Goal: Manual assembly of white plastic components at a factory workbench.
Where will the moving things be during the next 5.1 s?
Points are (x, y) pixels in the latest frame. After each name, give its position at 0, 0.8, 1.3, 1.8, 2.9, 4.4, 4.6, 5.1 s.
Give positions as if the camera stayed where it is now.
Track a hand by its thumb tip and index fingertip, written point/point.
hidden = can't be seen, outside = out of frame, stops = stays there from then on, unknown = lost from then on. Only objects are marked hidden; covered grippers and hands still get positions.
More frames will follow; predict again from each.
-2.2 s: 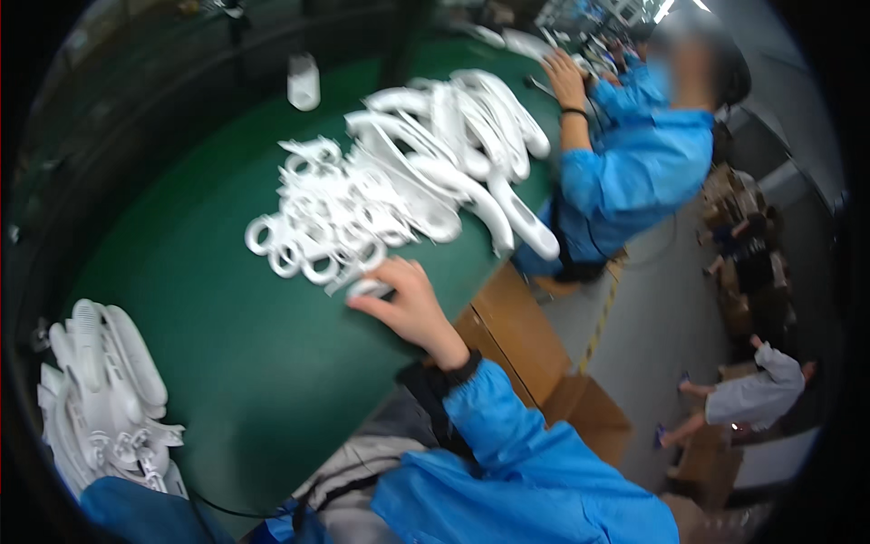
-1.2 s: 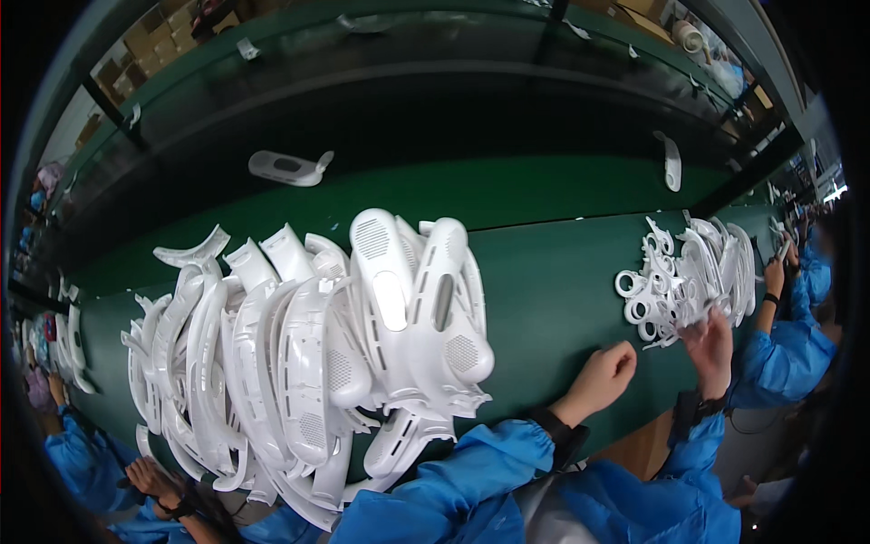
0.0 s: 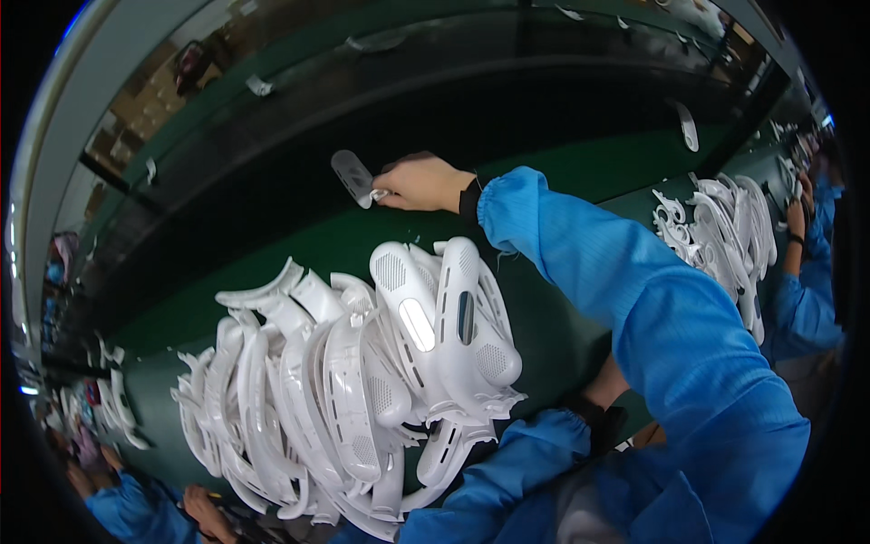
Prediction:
white plastic ring with tail: (379, 194) (638, 334) (639, 334) (651, 341) (611, 355) (550, 183) (556, 175) (571, 156)
curved white plastic shell: (353, 178) (627, 316) (596, 351) (611, 344) (579, 349) (535, 154) (546, 129) (546, 129)
curved white plastic shell: hidden hidden hidden hidden hidden (497, 225) (497, 225) (565, 218)
left hand: (654, 348)/(656, 332) (610, 303)/(614, 294) (591, 340)/(591, 330) (623, 320)/(617, 320) (618, 371)/(614, 368) (594, 342)/(593, 341) (602, 347)/(600, 343) (580, 332)/(579, 329)
right hand: (385, 200)/(384, 193) (648, 378)/(653, 355) (661, 349)/(664, 334) (663, 360)/(677, 348) (639, 371)/(638, 355) (579, 197)/(574, 200) (538, 197)/(539, 170) (567, 225)/(566, 220)

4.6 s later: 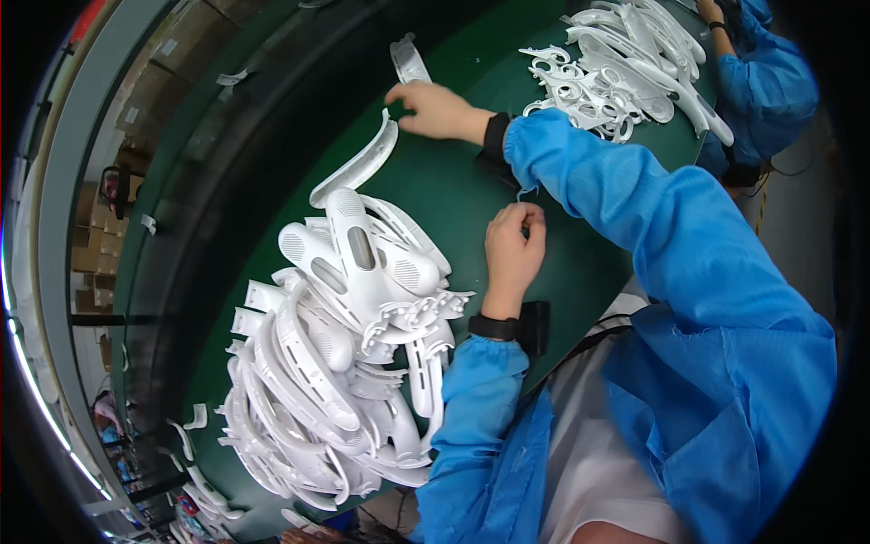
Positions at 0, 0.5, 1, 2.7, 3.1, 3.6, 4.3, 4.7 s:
white plastic ring with tail: (427, 91) (431, 67) (431, 67) (431, 67) (431, 67) hidden hidden hidden
curved white plastic shell: (359, 163) (405, 126) (502, 179) (533, 205) (526, 213) (519, 180) (441, 29) (441, 29)
white plastic ring with tail: hidden hidden hidden (542, 204) (531, 206) (549, 173) hidden hidden
left hand: (537, 216)/(535, 213) (503, 212)/(503, 210) (481, 199)/(480, 195) (543, 223)/(532, 218) (530, 220)/(509, 203) (533, 195)/(516, 170) (447, 195)/(467, 178) (420, 133)/(431, 109)
right hand: (405, 120)/(396, 98) (430, 128)/(433, 124) (559, 151)/(553, 131) (554, 214)/(541, 188) (550, 218)/(542, 196) (534, 170)/(544, 166) (539, 322)/(495, 317) (529, 383)/(505, 374)

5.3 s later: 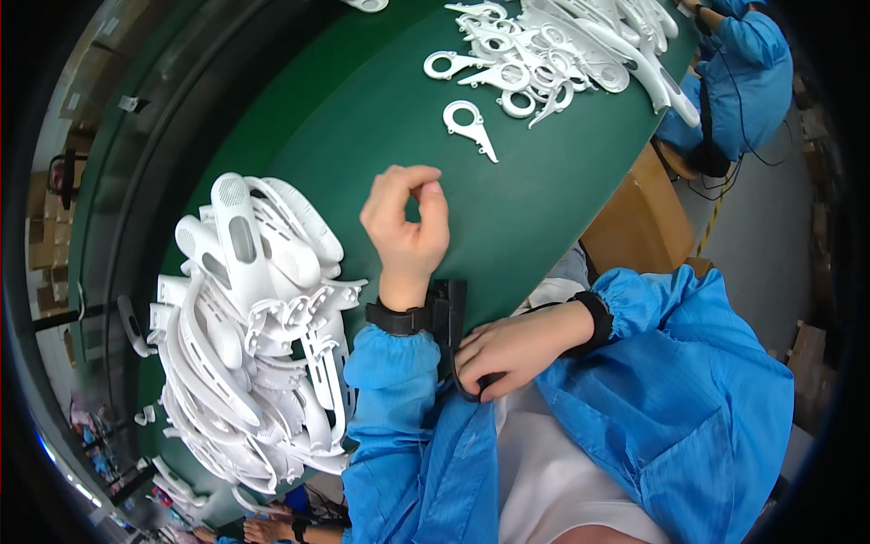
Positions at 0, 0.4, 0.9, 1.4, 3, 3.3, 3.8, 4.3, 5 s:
white plastic ring with tail: (468, 126) (469, 123) (468, 124) (440, 82) (463, 96) (486, 174) (554, 153) (537, 164) (502, 194)
curved white plastic shell: (132, 326) (132, 326) (132, 326) (132, 326) (287, 178) (371, 155) (512, 187) (577, 166) (576, 158)
left hand: (429, 180)/(432, 173) (441, 170)/(446, 167) (449, 174)/(450, 167) (449, 161)/(447, 155) (428, 137)/(461, 124) (396, 163)/(451, 164) (449, 190)/(444, 184) (494, 191)/(483, 170) (502, 211)/(493, 207)
right hand: (488, 401)/(482, 391) (482, 125)/(455, 98) (454, 115)/(445, 108) (426, 65)/(419, 64) (471, 132)/(467, 118) (503, 224)/(497, 206) (560, 157)/(542, 139) (539, 158)/(527, 151) (523, 195)/(508, 174)

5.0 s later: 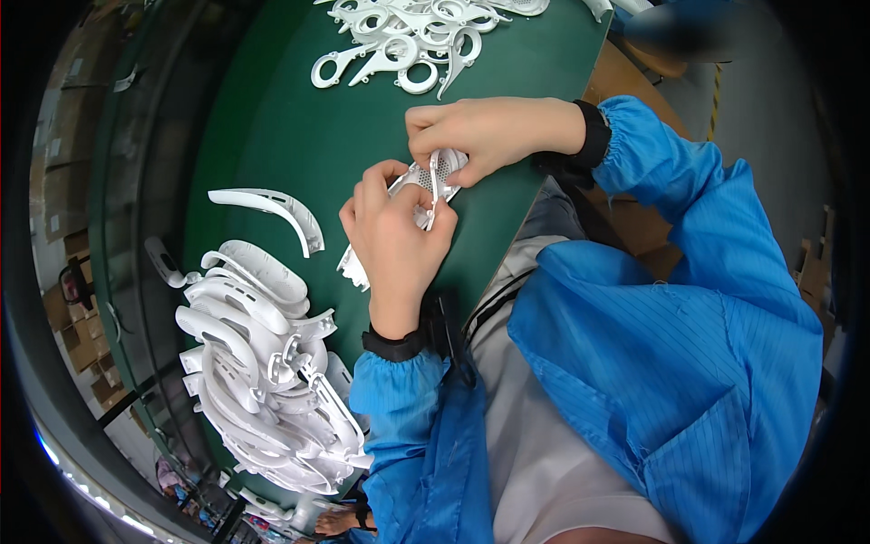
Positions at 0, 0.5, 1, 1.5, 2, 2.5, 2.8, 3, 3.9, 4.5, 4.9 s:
white plastic ring with tail: (435, 184) (437, 179) (347, 49) hidden hidden hidden hidden hidden hidden hidden hidden
curved white plastic shell: (411, 201) (409, 215) (222, 134) (129, 192) stops
curved white plastic shell: (275, 208) (275, 208) (275, 208) (269, 186) (264, 259) (273, 235) (235, 203) (246, 243) (267, 234) (267, 241) (267, 241)
curved white plastic shell: (163, 261) (163, 261) (163, 261) (163, 261) (163, 261) (163, 261) (163, 261) (163, 261) (163, 261) (184, 88) (210, 75)
left hand: (438, 205)/(426, 205) (439, 200)/(411, 180) (344, 243)/(332, 244) (400, 208)/(398, 208) (417, 208)/(417, 211) (419, 208)/(416, 211) (414, 208)/(414, 212) (411, 209)/(411, 213) (415, 211)/(413, 215) (410, 207)/(409, 213) (370, 207)/(381, 196)
right hand: (458, 178)/(432, 162) (447, 179)/(434, 160) (334, 53)/(358, 55) (261, 192)/(274, 169) (259, 257)/(247, 236) (280, 227)/(291, 213) (267, 186)/(251, 176) (277, 238)/(252, 216) (300, 245)/(302, 207) (224, 98)/(221, 72) (239, 61)/(251, 57)

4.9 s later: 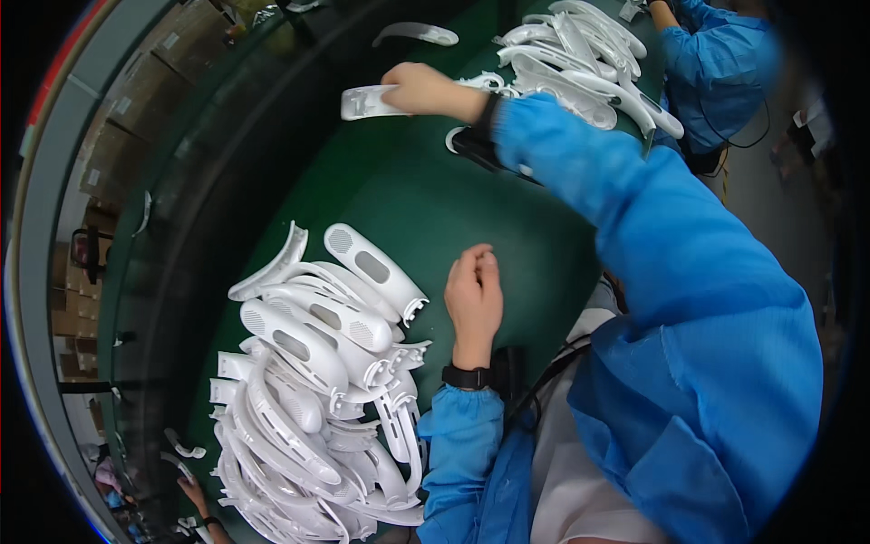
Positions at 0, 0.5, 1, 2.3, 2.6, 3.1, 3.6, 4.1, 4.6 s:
curved white plastic shell: (374, 102) (506, 212) (520, 248) (506, 265) (509, 265) (512, 265) (388, 161) (351, 131) (351, 131)
white plastic ring with tail: (455, 140) (455, 140) (449, 146) (512, 259) (518, 256) (521, 255) (420, 166) (363, 155) (363, 155)
curved white plastic shell: (275, 267) (275, 267) (275, 267) (275, 267) (275, 267) (275, 267) (275, 267) (346, 116) (474, 235)
left hand: (481, 257)/(485, 254) (491, 243)/(480, 226) (492, 263)/(489, 234) (526, 264)/(506, 253) (526, 268)/(505, 252) (521, 266)/(507, 251) (523, 250)/(524, 255) (528, 248)/(532, 247) (455, 232)/(447, 221)
right hand: (387, 105)/(392, 107) (521, 180)/(501, 159) (451, 146)/(451, 141) (540, 260)/(519, 238) (531, 257)/(532, 240) (529, 258)/(542, 239) (417, 166)/(424, 163) (382, 106)/(378, 97) (531, 267)/(526, 255)

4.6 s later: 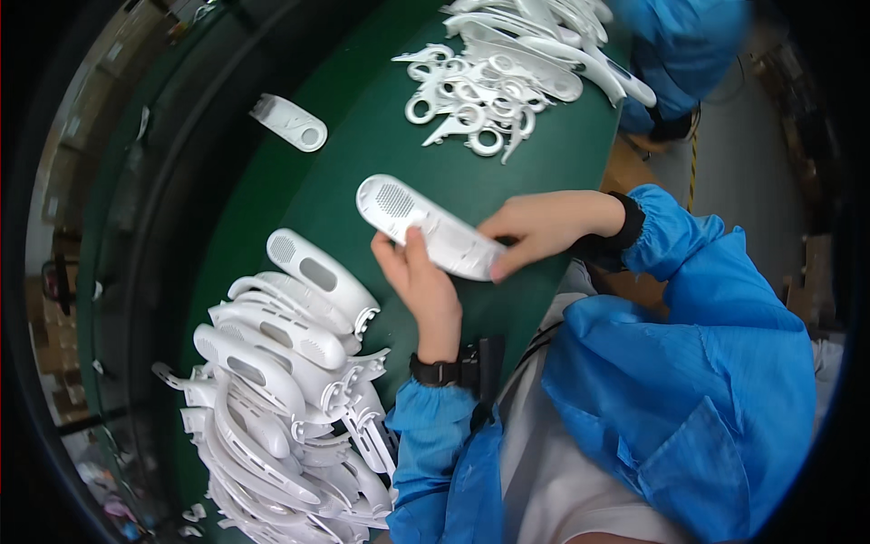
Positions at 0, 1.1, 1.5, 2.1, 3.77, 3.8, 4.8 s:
curved white plastic shell: (430, 228) (434, 260) (423, 256) (429, 265) (315, 78) stops
white plastic ring with tail: hidden (479, 204) (483, 223) (465, 234) hidden hidden (398, 61)
curved white plastic shell: hidden hidden hidden hidden (370, 198) (385, 222) (470, 237)
white plastic ring with tail: (459, 121) (459, 121) (459, 121) (459, 121) hidden hidden (437, 121)
left hand: (406, 228)/(397, 214) (460, 236)/(441, 232) (466, 253)/(453, 260) (451, 258)/(427, 247) (387, 227)/(381, 213) (383, 232)/(374, 216) (453, 231)/(431, 210)
right hand: (495, 264)/(489, 248) (468, 203)/(480, 212) (479, 233)/(470, 215) (455, 246)/(451, 228) (434, 160)/(427, 151) (456, 208)/(449, 195) (446, 114)/(451, 114)

